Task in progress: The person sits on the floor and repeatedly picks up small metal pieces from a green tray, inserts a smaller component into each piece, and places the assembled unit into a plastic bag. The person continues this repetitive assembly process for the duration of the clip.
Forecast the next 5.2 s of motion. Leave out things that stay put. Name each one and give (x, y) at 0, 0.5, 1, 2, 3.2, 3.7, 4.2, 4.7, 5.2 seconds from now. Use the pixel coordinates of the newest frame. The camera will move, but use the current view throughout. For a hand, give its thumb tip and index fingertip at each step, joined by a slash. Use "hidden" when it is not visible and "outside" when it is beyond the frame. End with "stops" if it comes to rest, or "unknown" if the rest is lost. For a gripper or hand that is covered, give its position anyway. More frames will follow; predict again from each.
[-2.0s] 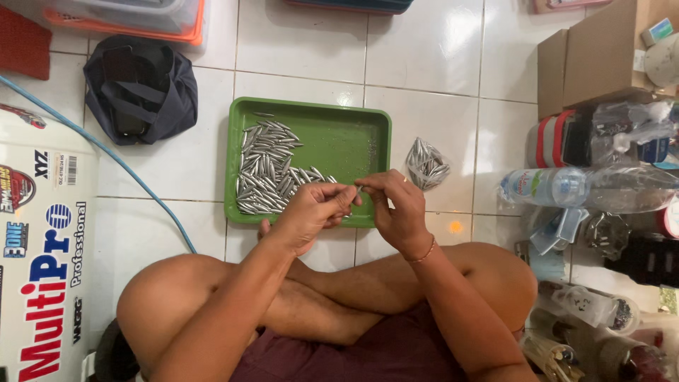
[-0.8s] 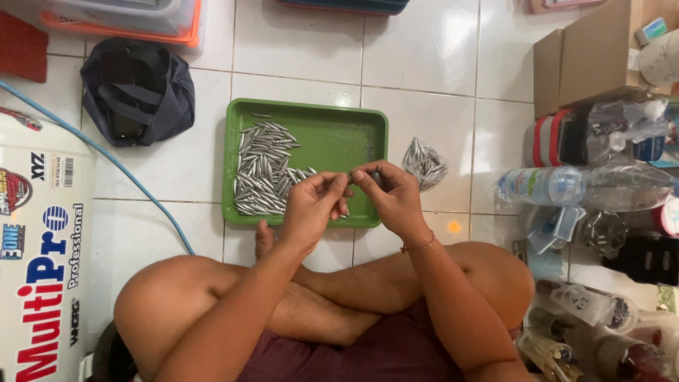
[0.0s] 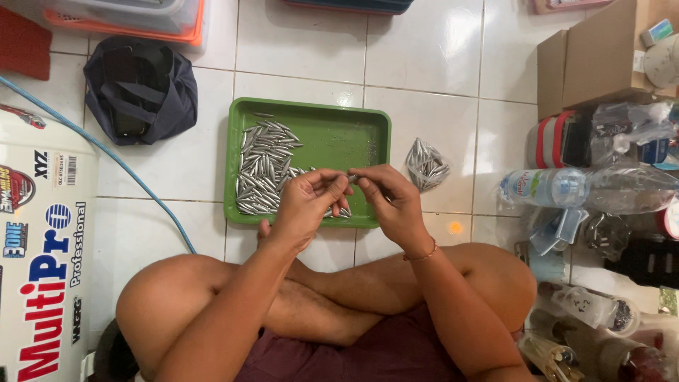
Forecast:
tapered silver metal piece: (350, 179) (352, 185) (353, 191) (350, 176) (350, 176) (352, 174) (350, 172) (346, 181) (335, 169)
small thin dark metal tool: hidden hidden hidden hidden hidden hidden (385, 169) (384, 179) (382, 188)
left hand: (347, 179)/(350, 175) (348, 183)/(351, 186) (352, 192)/(355, 194) (347, 183)/(345, 180) (349, 182)/(351, 189) (348, 180)/(358, 188) (343, 177)/(354, 182) (354, 186)/(353, 180) (348, 174)/(346, 169)
right hand: (363, 179)/(354, 169) (360, 184)/(355, 178) (361, 186)/(354, 184) (361, 172)/(350, 166) (360, 177)/(354, 166) (370, 166)/(361, 155) (372, 168)/(373, 162) (361, 182)/(361, 174) (352, 190)/(353, 185)

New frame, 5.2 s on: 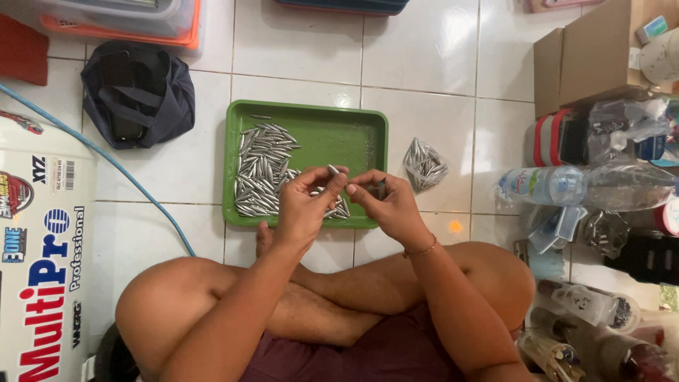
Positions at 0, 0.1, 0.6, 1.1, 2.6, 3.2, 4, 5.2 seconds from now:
tapered silver metal piece: (333, 171) (330, 170) (349, 175) (352, 181) (356, 181) (351, 182) (352, 196) (349, 183)
left hand: (345, 176)/(344, 171) (340, 172)/(344, 168) (346, 179)/(350, 179) (351, 186)/(353, 189) (350, 183)/(358, 191) (345, 178)/(353, 187) (348, 196)/(354, 200) (345, 184)/(350, 184)
right hand: (350, 191)/(351, 186) (354, 187)/(353, 177) (364, 177)/(361, 153) (360, 179)/(354, 172) (368, 170)/(359, 162) (362, 181)/(354, 174) (361, 190)/(356, 187) (355, 176)/(353, 174)

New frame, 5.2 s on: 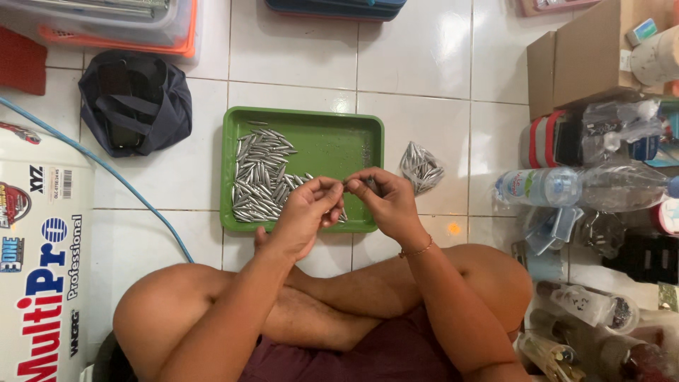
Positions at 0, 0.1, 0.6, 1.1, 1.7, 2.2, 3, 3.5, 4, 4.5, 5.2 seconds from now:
small thin dark metal tool: (370, 185) (370, 184) (361, 174) hidden hidden hidden hidden (368, 185) (374, 181) (371, 186) hidden
left hand: (340, 187)/(345, 187) (343, 190)/(345, 186) (339, 184)/(342, 178) (337, 183)/(343, 184) (341, 194)/(344, 195) (345, 195)/(349, 196) (337, 183)/(344, 186) (340, 186)/(347, 194) (337, 182)/(347, 202) (340, 186)/(352, 206) (337, 180)/(344, 189)
right hand: (350, 179)/(348, 177) (351, 185)/(349, 182) (363, 178)/(353, 161) (354, 187)/(346, 178) (351, 194)/(344, 190) (352, 188)/(345, 187) (367, 174)/(354, 159) (347, 186)/(343, 178) (353, 185)/(351, 180) (354, 190)/(351, 184) (354, 181)/(344, 172)

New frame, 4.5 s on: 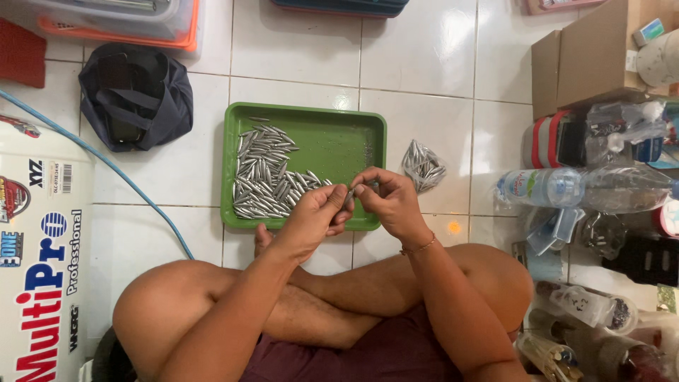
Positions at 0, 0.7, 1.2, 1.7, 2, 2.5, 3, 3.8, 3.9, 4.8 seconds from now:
tapered silver metal piece: (350, 193) (345, 181) (348, 184) (335, 175) (326, 169) hidden hidden hidden hidden hidden
tapered silver metal piece: hidden hidden hidden hidden hidden hidden hidden (331, 173) (332, 174) (350, 183)
small thin dark metal tool: (373, 186) hidden hidden hidden (384, 159) (449, 157) (431, 164) hidden hidden hidden
left hand: (343, 185)/(354, 205) (339, 179)/(347, 188) (343, 181)/(350, 187) (331, 176)/(338, 175) (322, 176)/(327, 167) (322, 199)/(326, 197) (322, 193)/(316, 194) (332, 171)/(341, 166) (330, 172)/(342, 169) (348, 184)/(354, 188)
right hand: (356, 189)/(353, 183) (357, 180)/(346, 170) (356, 180)/(347, 174) (367, 169)/(359, 160) (380, 163)/(378, 150) (435, 159)/(437, 156) (423, 168)/(431, 166) (342, 194)/(344, 184) (347, 192)/(368, 150) (358, 179)/(351, 169)

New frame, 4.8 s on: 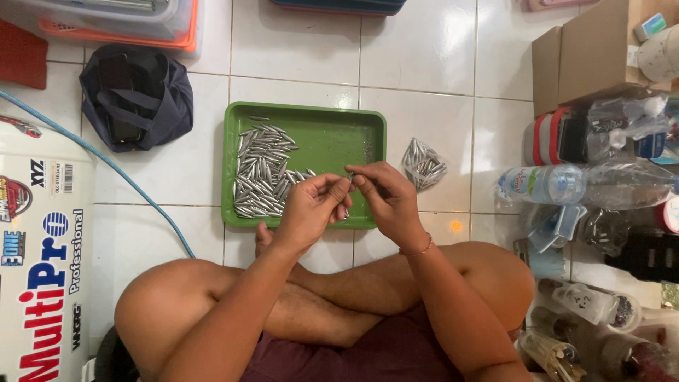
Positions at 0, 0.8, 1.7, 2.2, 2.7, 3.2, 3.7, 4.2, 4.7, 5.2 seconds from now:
tapered silver metal piece: (349, 180) (347, 181) (345, 177) (347, 176) (349, 187) (349, 191) (343, 179) (343, 179) (339, 167) (349, 173)
left hand: (347, 181)/(353, 186) (348, 186)/(342, 183) (345, 181)/(338, 182) (340, 176)/(346, 182) (346, 184)/(349, 193) (348, 188)/(353, 198) (342, 177)/(347, 187) (341, 181)/(341, 177) (338, 172)/(344, 173) (345, 175)/(351, 178)
right hand: (357, 176)/(350, 166) (359, 183)/(351, 175) (354, 174)/(345, 169) (358, 177)/(350, 169) (357, 186)/(351, 181) (354, 188)/(349, 185) (355, 177)/(345, 170) (352, 186)/(353, 183) (372, 164)/(353, 162) (361, 173)/(351, 163)

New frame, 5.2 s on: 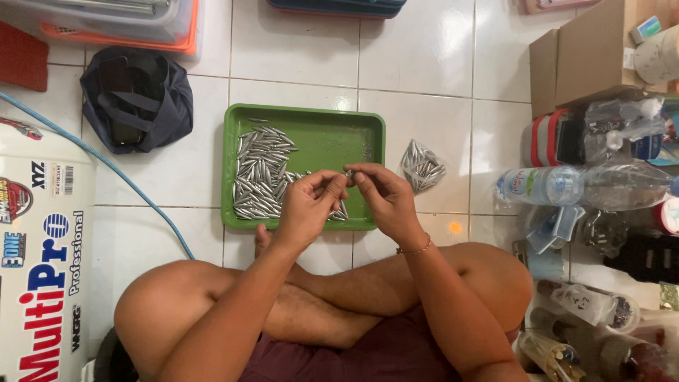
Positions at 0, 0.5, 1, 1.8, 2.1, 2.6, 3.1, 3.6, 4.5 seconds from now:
left hand: (343, 176)/(349, 180) (344, 178)/(353, 191) (349, 182)/(355, 196) (350, 185)/(357, 199) (345, 182)/(354, 190) (354, 186)/(350, 180) (357, 190)/(352, 187) (342, 178)/(351, 182) (344, 178)/(355, 187)
right hand: (359, 174)/(350, 164) (355, 179)/(349, 169) (352, 178)/(348, 172) (354, 179)/(348, 174) (366, 163)/(356, 157) (358, 180)/(352, 169) (359, 178)/(353, 171) (367, 170)/(361, 153) (359, 183)/(353, 176)

